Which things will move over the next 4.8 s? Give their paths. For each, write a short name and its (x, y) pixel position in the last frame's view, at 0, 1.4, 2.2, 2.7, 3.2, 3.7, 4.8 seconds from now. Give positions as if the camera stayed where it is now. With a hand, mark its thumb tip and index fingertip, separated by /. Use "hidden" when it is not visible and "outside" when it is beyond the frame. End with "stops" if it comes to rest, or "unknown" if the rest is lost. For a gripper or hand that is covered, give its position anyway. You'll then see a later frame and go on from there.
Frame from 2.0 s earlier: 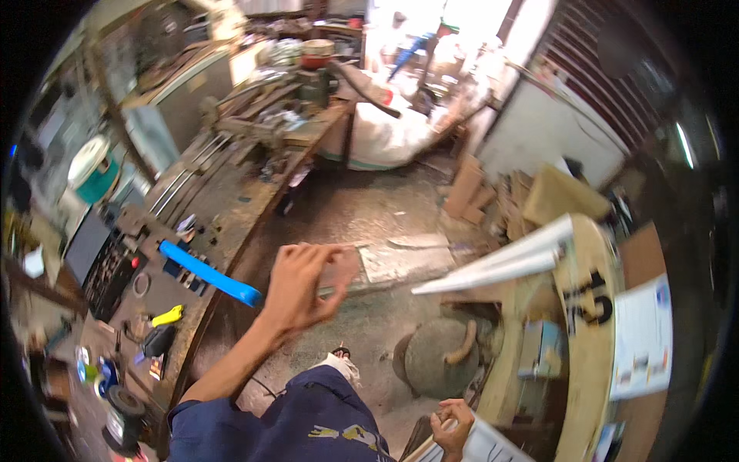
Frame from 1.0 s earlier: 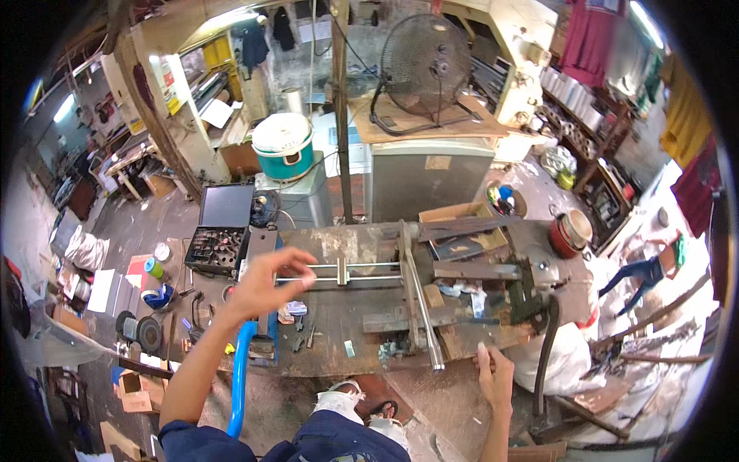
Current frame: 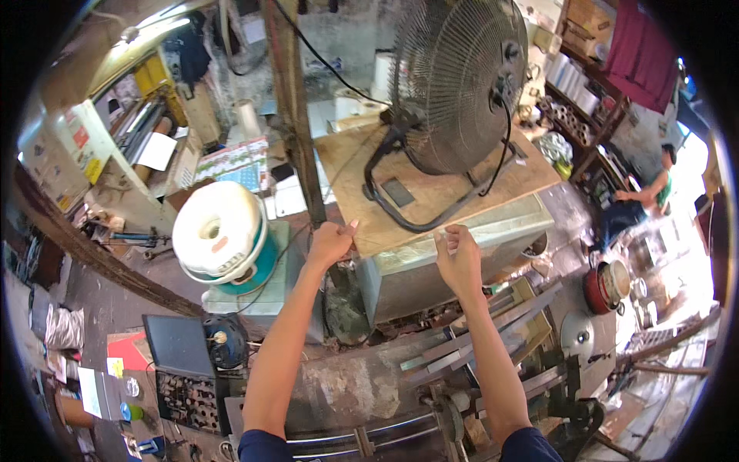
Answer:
black smartphone: hidden hidden (339, 173) (363, 253) (357, 284) (358, 288) (356, 368)
left hand: (355, 224)/(344, 245) (415, 134)/(396, 121) (347, 210)/(308, 175) (377, 299)/(321, 261) (374, 332)/(310, 300) (373, 337)/(313, 307) (359, 392)/(336, 370)
right hand: (437, 235)/(446, 235) (456, 233)/(464, 252) (445, 229)/(453, 225) (395, 213)/(395, 189) (414, 230)/(394, 217) (404, 243)/(394, 219) (454, 366)/(450, 360)

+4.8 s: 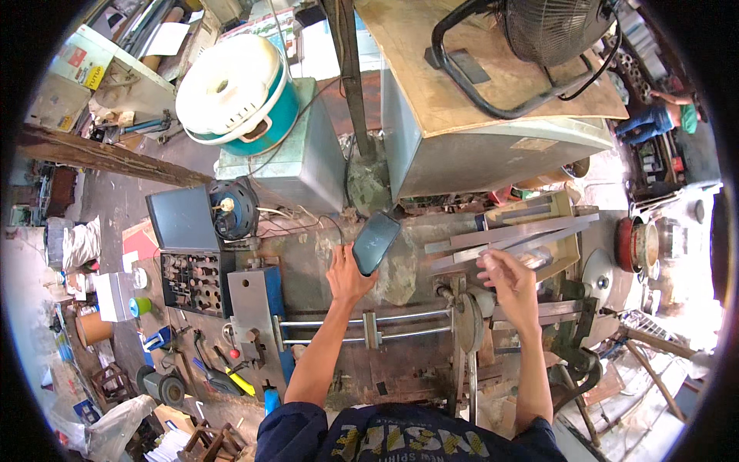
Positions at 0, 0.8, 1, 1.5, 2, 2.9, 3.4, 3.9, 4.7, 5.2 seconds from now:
left hand: (374, 271)/(352, 243) (343, 314)/(332, 300) (348, 319)/(335, 305) (395, 442)/(386, 435) outside outside outside outside outside outside
right hand: (488, 263)/(483, 254) (376, 284)/(380, 267) (378, 286)/(381, 270) (387, 300)/(389, 299) (319, 345)/(325, 337) outside/(228, 460) outside outside stops

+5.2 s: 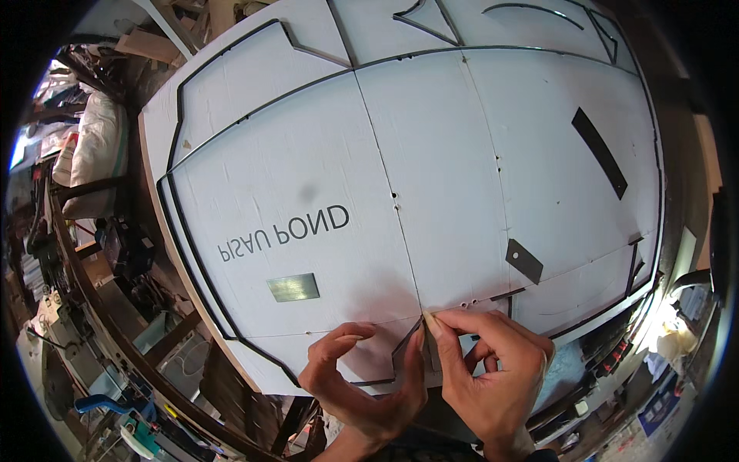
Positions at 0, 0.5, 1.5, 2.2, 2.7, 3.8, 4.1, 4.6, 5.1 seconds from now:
ball-peen hammer with wooden handle: (535, 412) (535, 412) (427, 440) (387, 409) (433, 445) (523, 302) (499, 249) (470, 283) (508, 244)
left hand: (417, 340)/(353, 334) (384, 323)/(355, 298) (375, 315)/(423, 270) (333, 301)/(410, 250) (241, 261)/(234, 190) (226, 353)/(226, 339) (241, 373)/(221, 352) (245, 377)/(217, 355) (247, 376)/(212, 352)
right hand: (443, 326)/(448, 313) (497, 374)/(512, 364) (421, 450)/(395, 429) (376, 425)/(338, 406) (428, 453)/(416, 434) (545, 340)/(557, 294) (528, 301)/(528, 255) (521, 317)/(515, 268) (553, 281)/(545, 228)

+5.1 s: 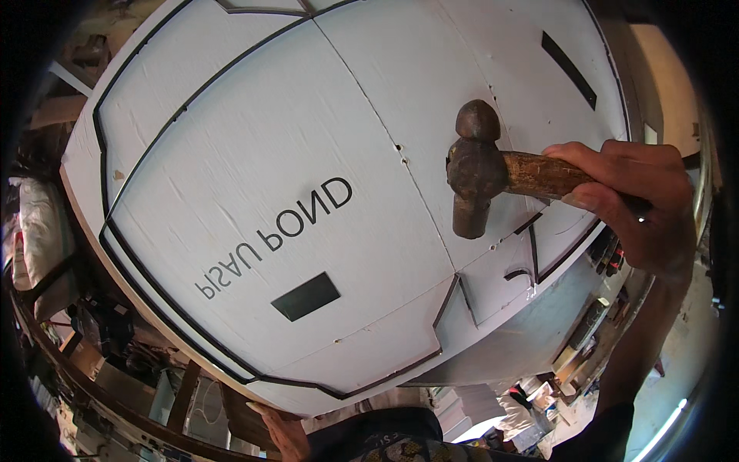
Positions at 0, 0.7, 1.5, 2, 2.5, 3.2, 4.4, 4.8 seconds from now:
ball-peen hammer with wooden handle: (537, 176) (596, 297) (569, 322) (608, 373) hidden hidden hidden hidden
left hand: (283, 404)/(237, 397) (404, 347)/(413, 280) (247, 405)/(185, 389) (239, 417)/(200, 406) (189, 439)/(172, 426) unknown
right hand: (579, 198)/(557, 154) (588, 300)/(585, 298) (578, 314)/(586, 309) (496, 308)/(516, 275) (545, 115)/(552, 97) (74, 312)/(66, 296) unknown

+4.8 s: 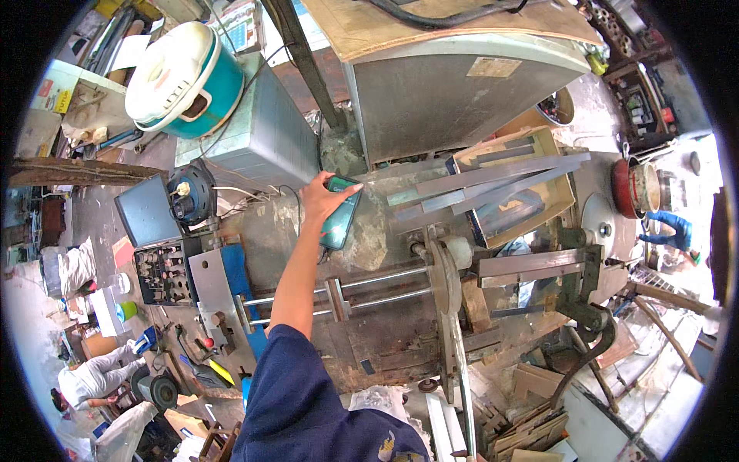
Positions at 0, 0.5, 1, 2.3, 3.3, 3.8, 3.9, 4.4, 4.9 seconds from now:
left hand: (359, 189)/(334, 179) (321, 181)/(309, 179) (326, 208)/(313, 208) (324, 206)/(313, 217) (310, 213)/(302, 210) outside/(549, 459) outside (615, 333)/(617, 328) (626, 264)/(627, 252)
right hand: (474, 458)/outside (475, 458)/outside (477, 459)/(460, 459) (473, 460)/outside (464, 458)/outside outside outside (543, 444)/(543, 442) (585, 296)/(577, 294)

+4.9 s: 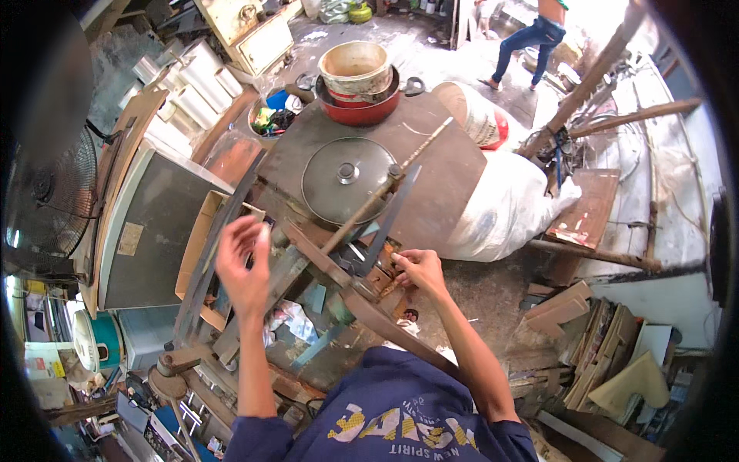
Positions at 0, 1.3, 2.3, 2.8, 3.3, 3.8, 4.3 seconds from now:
short dark steel strip: hidden (269, 264) (291, 258) (274, 263) (487, 425) outside outside
left hand: (268, 231)/(257, 219) (263, 276)/(263, 268) (292, 274)/(298, 257) (263, 262)/(265, 254) (480, 427)/(478, 424) outside outside
right hand: (398, 256)/(401, 258) (455, 355)/(455, 352) (475, 397)/(484, 407) (441, 369)/(446, 377) (513, 433)/(533, 410) outside outside

